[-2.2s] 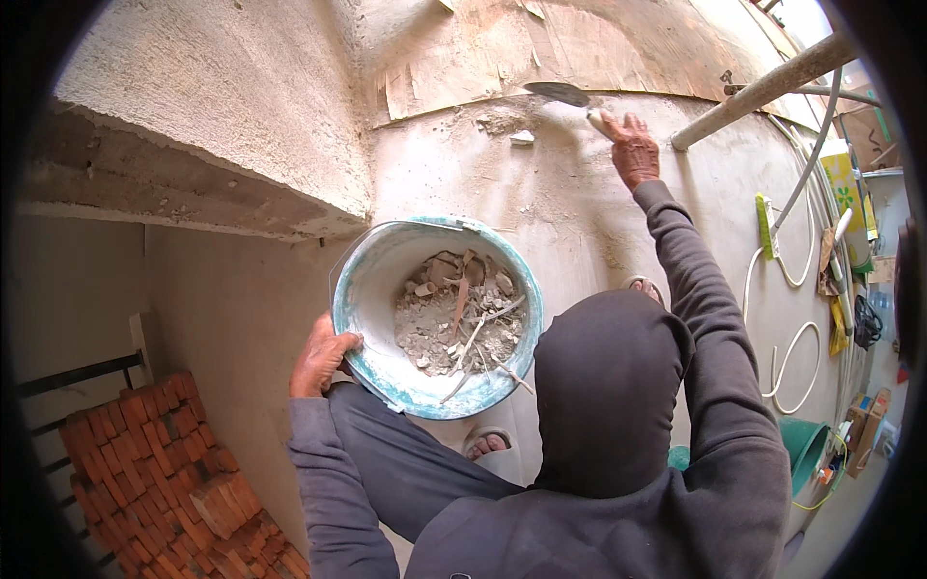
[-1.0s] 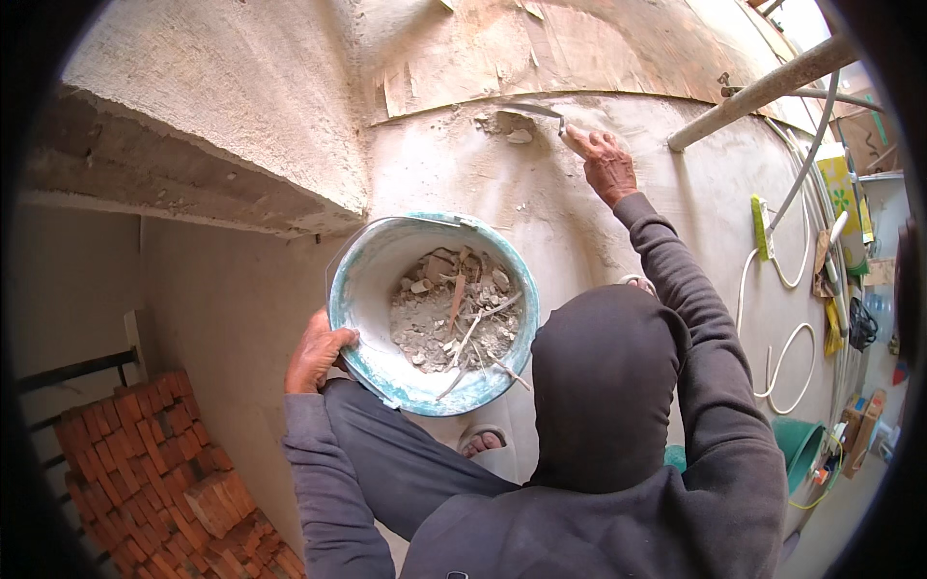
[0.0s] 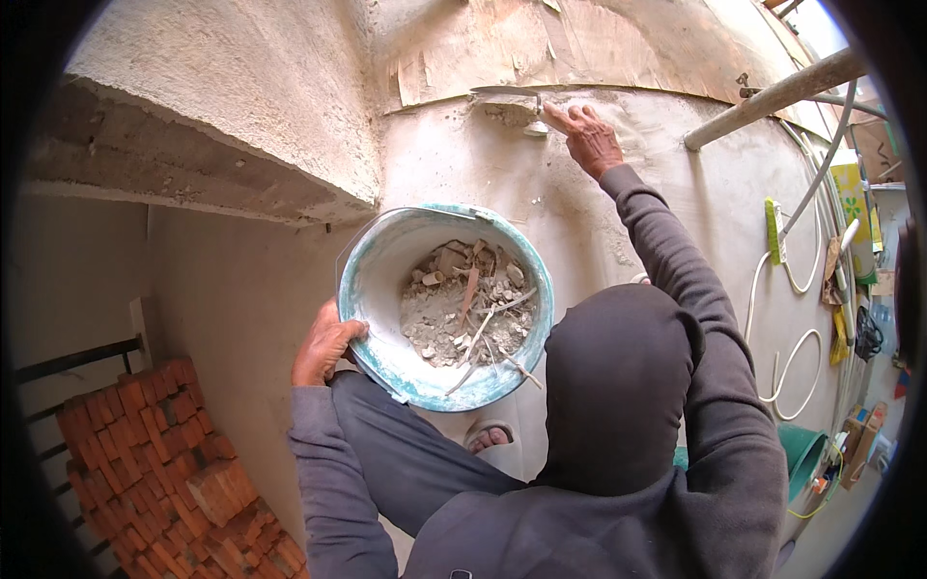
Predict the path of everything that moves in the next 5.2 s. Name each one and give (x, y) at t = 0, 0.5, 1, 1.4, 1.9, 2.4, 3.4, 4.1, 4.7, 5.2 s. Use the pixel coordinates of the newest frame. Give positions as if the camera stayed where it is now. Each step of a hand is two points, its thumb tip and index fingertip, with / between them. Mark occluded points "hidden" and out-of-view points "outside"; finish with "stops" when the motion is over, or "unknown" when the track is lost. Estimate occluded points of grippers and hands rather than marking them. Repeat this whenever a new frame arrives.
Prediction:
metal trowel with pale handle: (527, 96) (522, 96) (591, 97) (617, 118) (545, 138) (515, 141) (432, 156) (422, 154) (460, 241) (610, 133)
white plaster chunk: (536, 129) (536, 129) (536, 129) (536, 129) (506, 132) (477, 135) (401, 158) (400, 158) (451, 278) (426, 292)
right hand: (575, 129)/(547, 103) (571, 120)/(541, 99) (629, 145)/(613, 113) (633, 164)/(634, 133) (553, 173)/(551, 164) (523, 175)/(523, 167) (452, 185)/(456, 181) (453, 176)/(452, 161) (559, 247)/(492, 223) (616, 171)/(616, 151)

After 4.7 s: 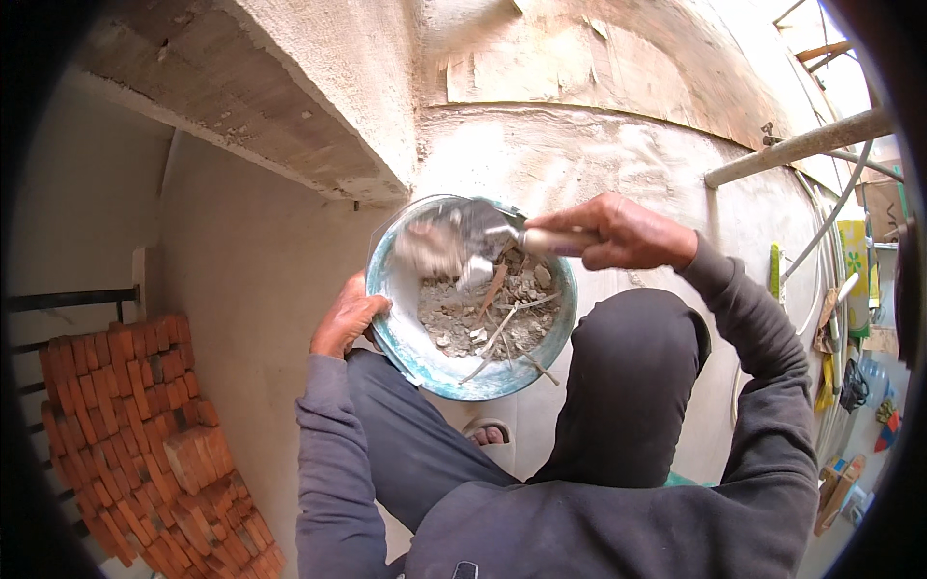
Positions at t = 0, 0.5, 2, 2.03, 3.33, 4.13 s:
metal trowel with pale handle: (500, 233) (639, 159) (563, 146) (555, 144) (556, 217) (611, 175)
white plaster chunk: (477, 271) (447, 283) stops
right hand: (591, 253)/(533, 221) (640, 195)/(642, 177) (568, 174)/(568, 173) (561, 172)/(560, 171) (584, 268)/(581, 233) (619, 225)/(619, 206)

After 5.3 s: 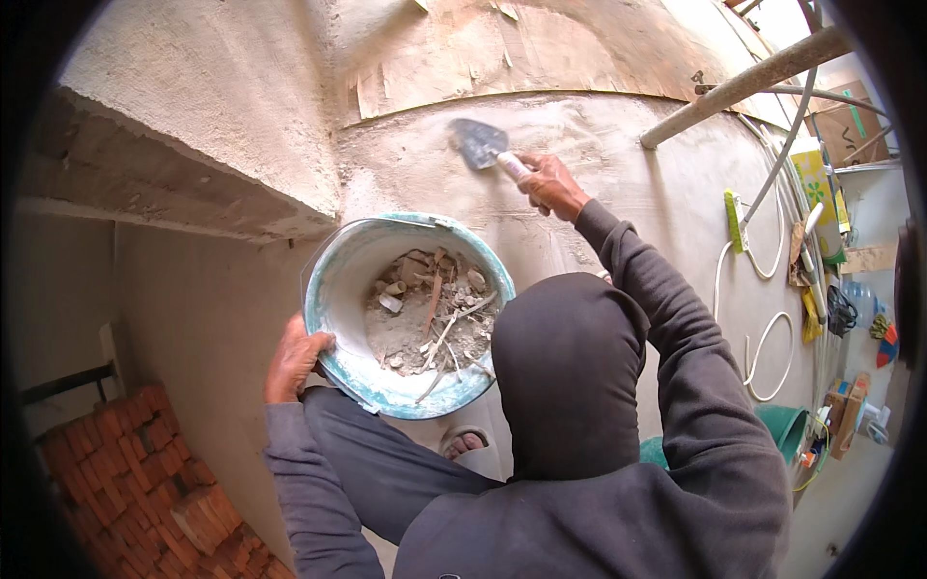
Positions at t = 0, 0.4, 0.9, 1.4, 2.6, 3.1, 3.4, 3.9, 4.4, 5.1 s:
metal trowel with pale handle: (490, 149) (476, 132) (440, 137) (399, 156) (374, 158) (407, 232) (458, 153) (397, 196) (416, 162) (408, 145)
right hand: (527, 179)/(519, 154) (490, 158)/(488, 156) (449, 148)/(457, 164) (415, 155)/(425, 165) (422, 180)/(411, 161) (533, 227)/(471, 194) (542, 201)/(506, 163) (441, 203)/(429, 189) (462, 174)/(447, 160) (433, 169)/(430, 155)

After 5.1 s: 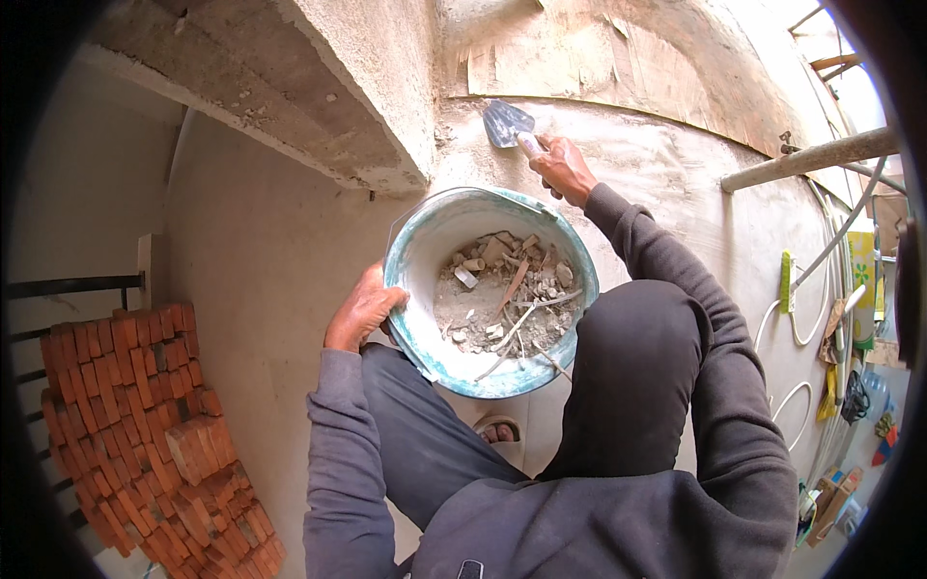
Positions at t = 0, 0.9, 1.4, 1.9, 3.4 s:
metal trowel with pale handle: (513, 130) (492, 140) (477, 128) (467, 142) (494, 177)
right hand: (534, 160)/(531, 146) (524, 172)/(519, 151) (505, 150)/(506, 148) (506, 180)/(492, 158) (555, 184)/(530, 171)

